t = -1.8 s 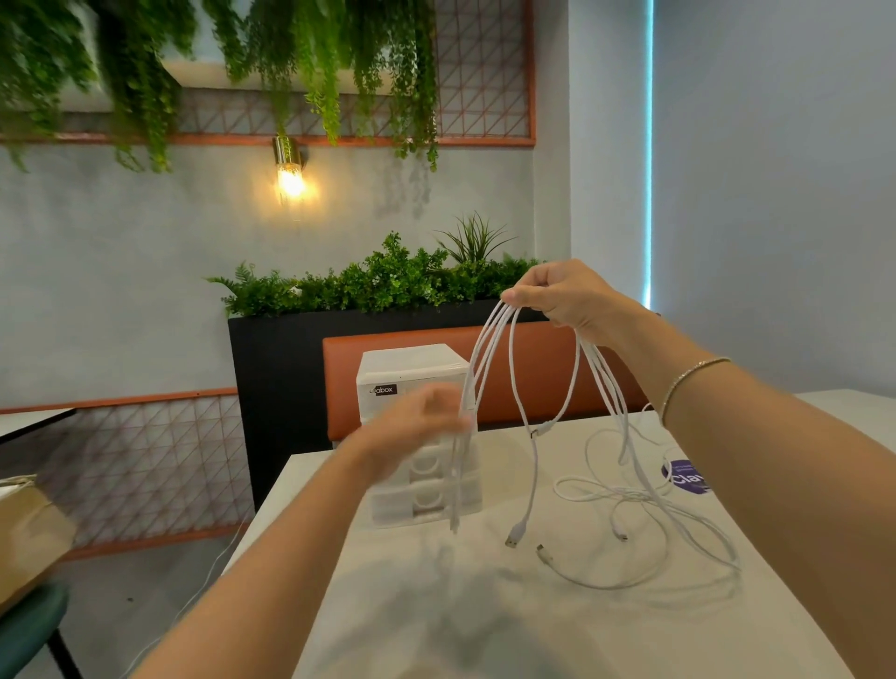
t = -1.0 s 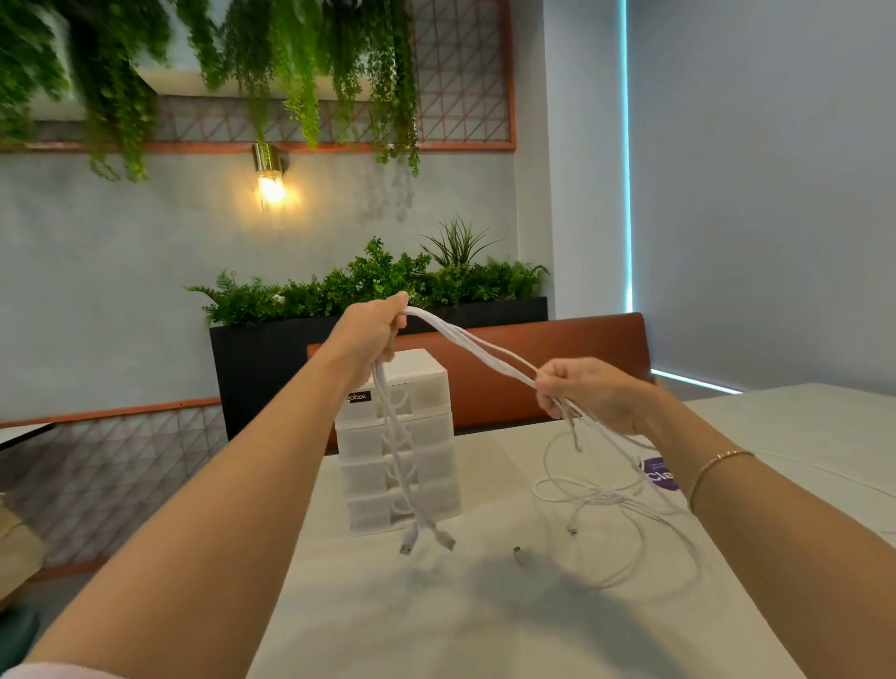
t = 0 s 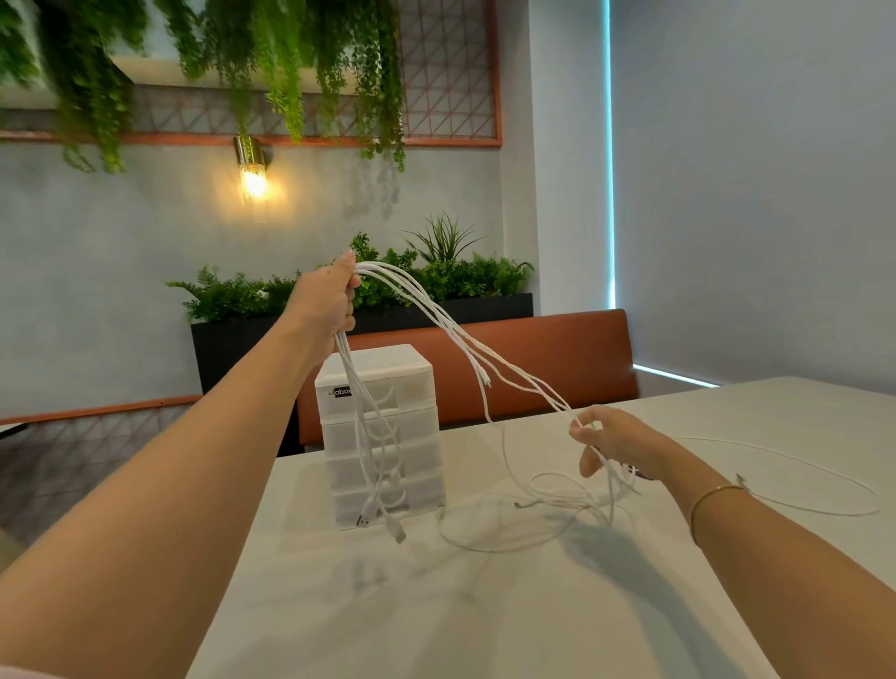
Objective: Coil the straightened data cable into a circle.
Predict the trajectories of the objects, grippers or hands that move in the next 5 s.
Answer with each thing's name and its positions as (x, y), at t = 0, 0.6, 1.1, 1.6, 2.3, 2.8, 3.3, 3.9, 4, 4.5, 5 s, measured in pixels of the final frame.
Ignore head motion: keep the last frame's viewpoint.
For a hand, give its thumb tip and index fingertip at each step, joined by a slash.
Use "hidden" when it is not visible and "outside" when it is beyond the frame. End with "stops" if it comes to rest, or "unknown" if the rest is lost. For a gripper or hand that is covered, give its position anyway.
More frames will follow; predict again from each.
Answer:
bundle of white data cables: (427, 305) (423, 290) (432, 291) (439, 315) (434, 309) (448, 316) (452, 343) (394, 333) (397, 331) (394, 330) (422, 306)
left hand: (349, 251)/(359, 284) (338, 245)/(353, 275) (398, 264)/(410, 298) (384, 266)/(398, 300) (390, 280)/(396, 308) (431, 298)/(433, 333) (399, 301)/(409, 330) (305, 277)/(320, 303) (301, 280)/(315, 303) (319, 281)/(330, 307) (377, 265)/(385, 296)
right hand: (569, 429)/(569, 436) (584, 414)/(599, 437) (433, 281)/(428, 276) (467, 372)/(460, 376) (490, 323)/(480, 302) (428, 318)/(429, 324) (471, 384)/(469, 380) (600, 474)/(608, 482) (618, 476)/(622, 481) (667, 499)/(672, 478) (417, 326)/(410, 337)

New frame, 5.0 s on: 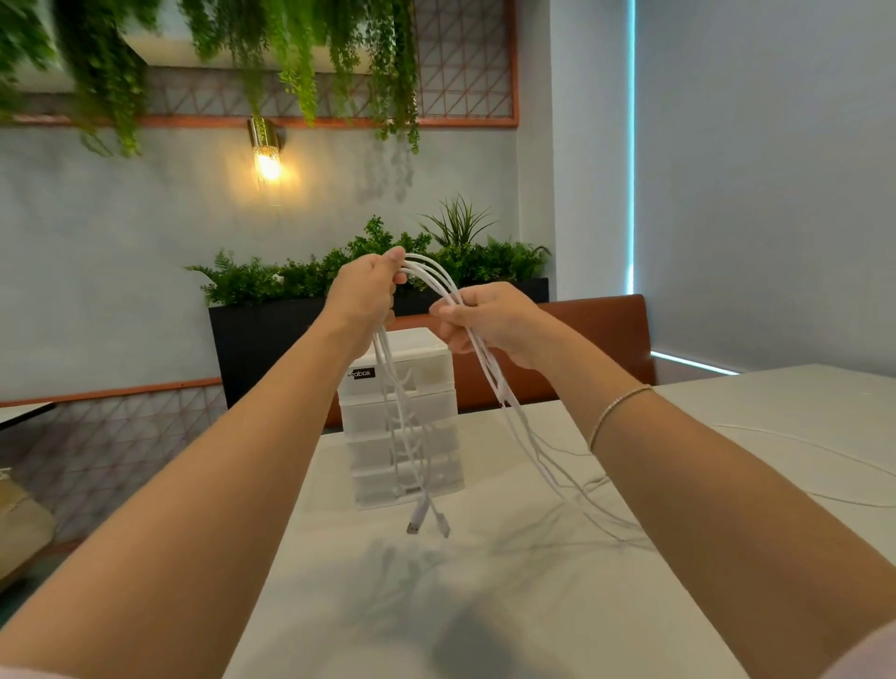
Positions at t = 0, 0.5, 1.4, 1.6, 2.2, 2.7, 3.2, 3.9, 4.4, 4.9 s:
bundle of white data cables: (442, 287) (427, 319) (424, 323) (423, 322) (430, 287) (466, 272) (525, 240) (527, 266) (518, 238) (461, 229)
left hand: (396, 245)/(405, 277) (364, 259)/(377, 289) (349, 267)/(364, 294) (343, 261)/(356, 288) (351, 242)/(366, 269) (433, 251)/(437, 286) (400, 365)/(404, 388) (367, 431)/(362, 435) (359, 492)/(379, 507) (443, 308)/(440, 300)
right hand: (437, 307)/(430, 319) (486, 404)/(483, 413) (564, 456)/(552, 467) (583, 466)/(575, 477) (584, 457)/(567, 416) (465, 222)/(469, 294) (535, 188)/(557, 219) (546, 210)/(559, 241) (524, 180)/(548, 216) (444, 170)/(484, 201)

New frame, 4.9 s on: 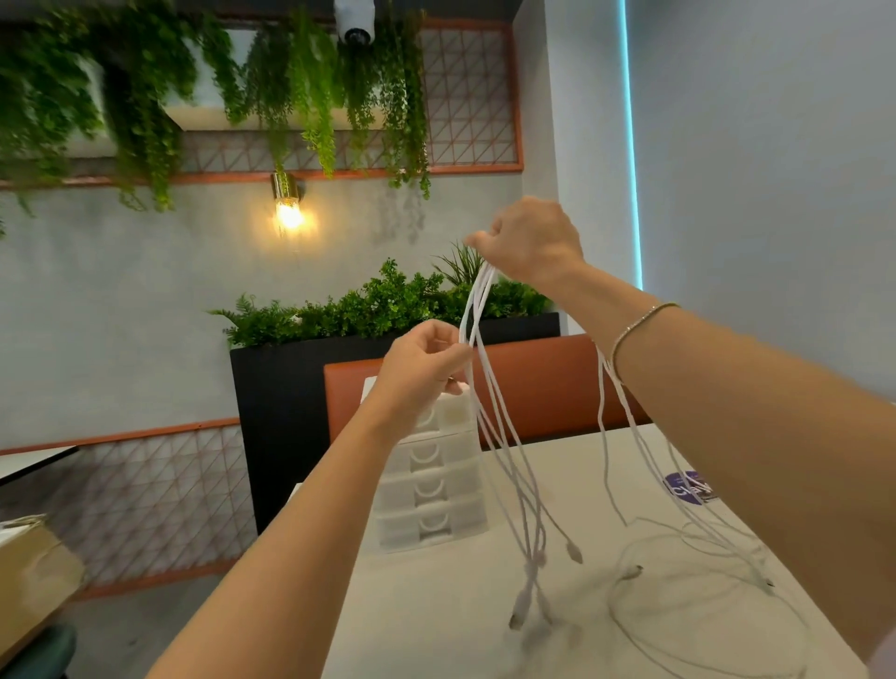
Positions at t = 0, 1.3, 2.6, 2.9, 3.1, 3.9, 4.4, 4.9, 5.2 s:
bundle of white data cables: (486, 280) (482, 316) (522, 299) (508, 294) (475, 308) (505, 304) (564, 253) (567, 262) (524, 270)
left hand: (471, 354)/(469, 347) (463, 360)/(463, 406) (399, 543)/(397, 541) (405, 554)/(407, 497) (443, 289)/(446, 299) (473, 309)/(471, 351) (416, 375)/(419, 392) (360, 505)/(360, 531) (388, 518)/(408, 470)
right hand: (468, 227)/(506, 254) (456, 262)/(505, 293) (498, 256)/(540, 283) (484, 251)/(526, 281) (467, 261)/(474, 266) (491, 268)/(536, 298) (554, 212)/(598, 244) (563, 215)/(610, 249) (510, 222)/(554, 258)

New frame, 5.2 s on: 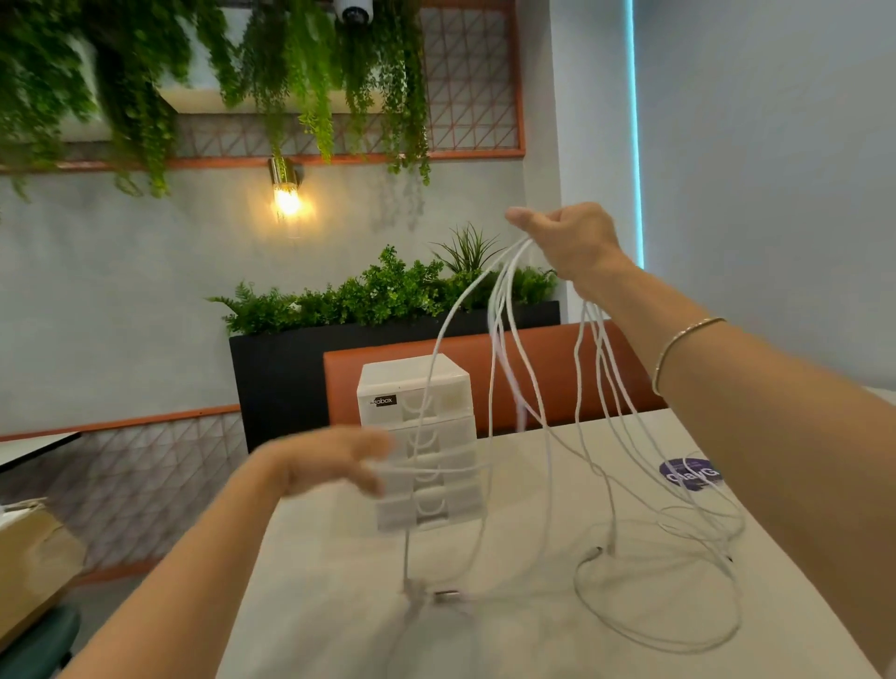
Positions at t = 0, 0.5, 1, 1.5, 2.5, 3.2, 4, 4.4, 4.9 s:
bundle of white data cables: (521, 252) (483, 284) (500, 268) (425, 351) (463, 406) (460, 443) (511, 559) (523, 565) (468, 522)
left hand: (384, 500)/(405, 453) (525, 152)/(530, 232) (487, 212)/(498, 259) (325, 257)/(341, 289) (326, 332)/(347, 355) (329, 378)/(353, 402) (346, 466)/(383, 493) (367, 471)/(388, 505) (307, 482)/(318, 519)
right hand: (507, 203)/(552, 240) (514, 174)/(513, 215) (466, 270)/(459, 292) (504, 439)/(510, 451) (622, 458)/(640, 461) (718, 470)/(729, 417) (383, 508)/(385, 545) (393, 524)/(403, 528) (561, 511)/(603, 533)

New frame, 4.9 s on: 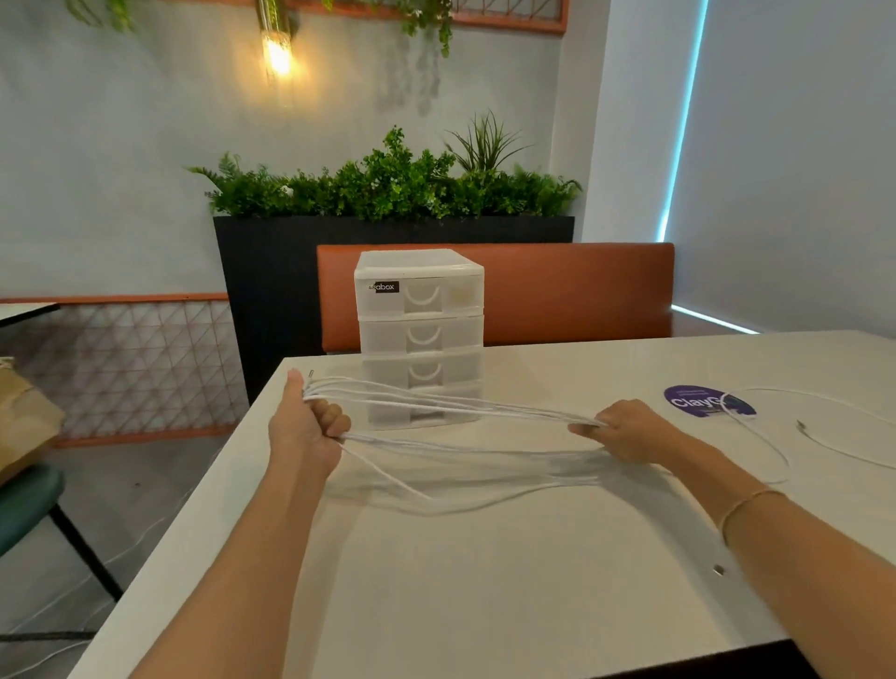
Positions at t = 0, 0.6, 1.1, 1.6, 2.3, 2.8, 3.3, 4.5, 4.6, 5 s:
bundle of white data cables: (469, 424) (474, 444) (521, 465) (474, 427) (504, 419) (509, 420) (509, 436) (543, 462) (511, 471) (496, 438)
left hand: (296, 367)/(307, 405) (307, 375)/(319, 417) (313, 371)/(324, 420) (320, 375)/(334, 407) (318, 378)/(329, 415) (308, 381)/(318, 419) (307, 383)/(322, 419) (318, 376)/(332, 408) stops
right hand: (567, 423)/(609, 448) (616, 441)/(608, 383) (372, 453)/(381, 464) (498, 444)/(505, 457) (618, 424)/(663, 429) (651, 415)/(660, 391) (666, 393)/(692, 390) (391, 407)/(375, 396) (418, 419)/(403, 419) (567, 409)/(544, 418)

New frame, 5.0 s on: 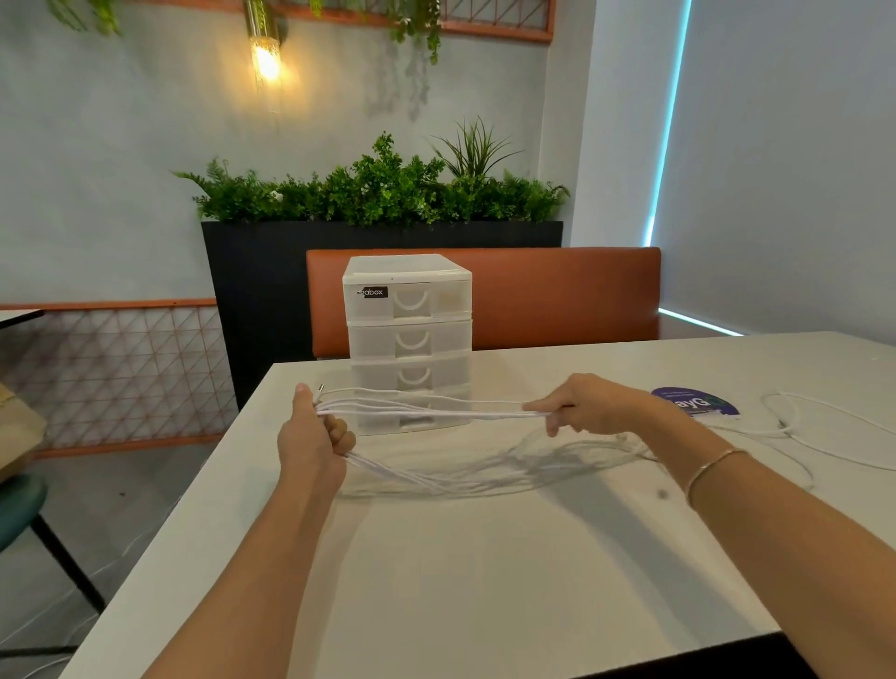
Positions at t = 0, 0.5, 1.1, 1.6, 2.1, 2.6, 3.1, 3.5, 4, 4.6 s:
bundle of white data cables: (483, 441) (493, 433) (489, 444) (494, 463) (486, 471) (486, 442) (494, 438) (502, 435) (510, 458) (539, 421)
left hand: (309, 384)/(321, 413) (315, 385)/(328, 414) (301, 387)/(312, 419) (316, 379)/(325, 416) (312, 380)/(326, 408) (319, 379)/(331, 409) (316, 381)/(327, 411) (326, 382)/(337, 413) (396, 330)/(426, 362) (493, 291)/(503, 352)
right hand: (553, 412)/(531, 421) (632, 392)/(637, 400) (678, 395)/(701, 407) (436, 393)/(434, 355) (391, 401)/(388, 422) (541, 401)/(530, 404) (652, 389)/(638, 392) (684, 384)/(684, 377) (436, 298)/(431, 310) (493, 250)/(537, 289)

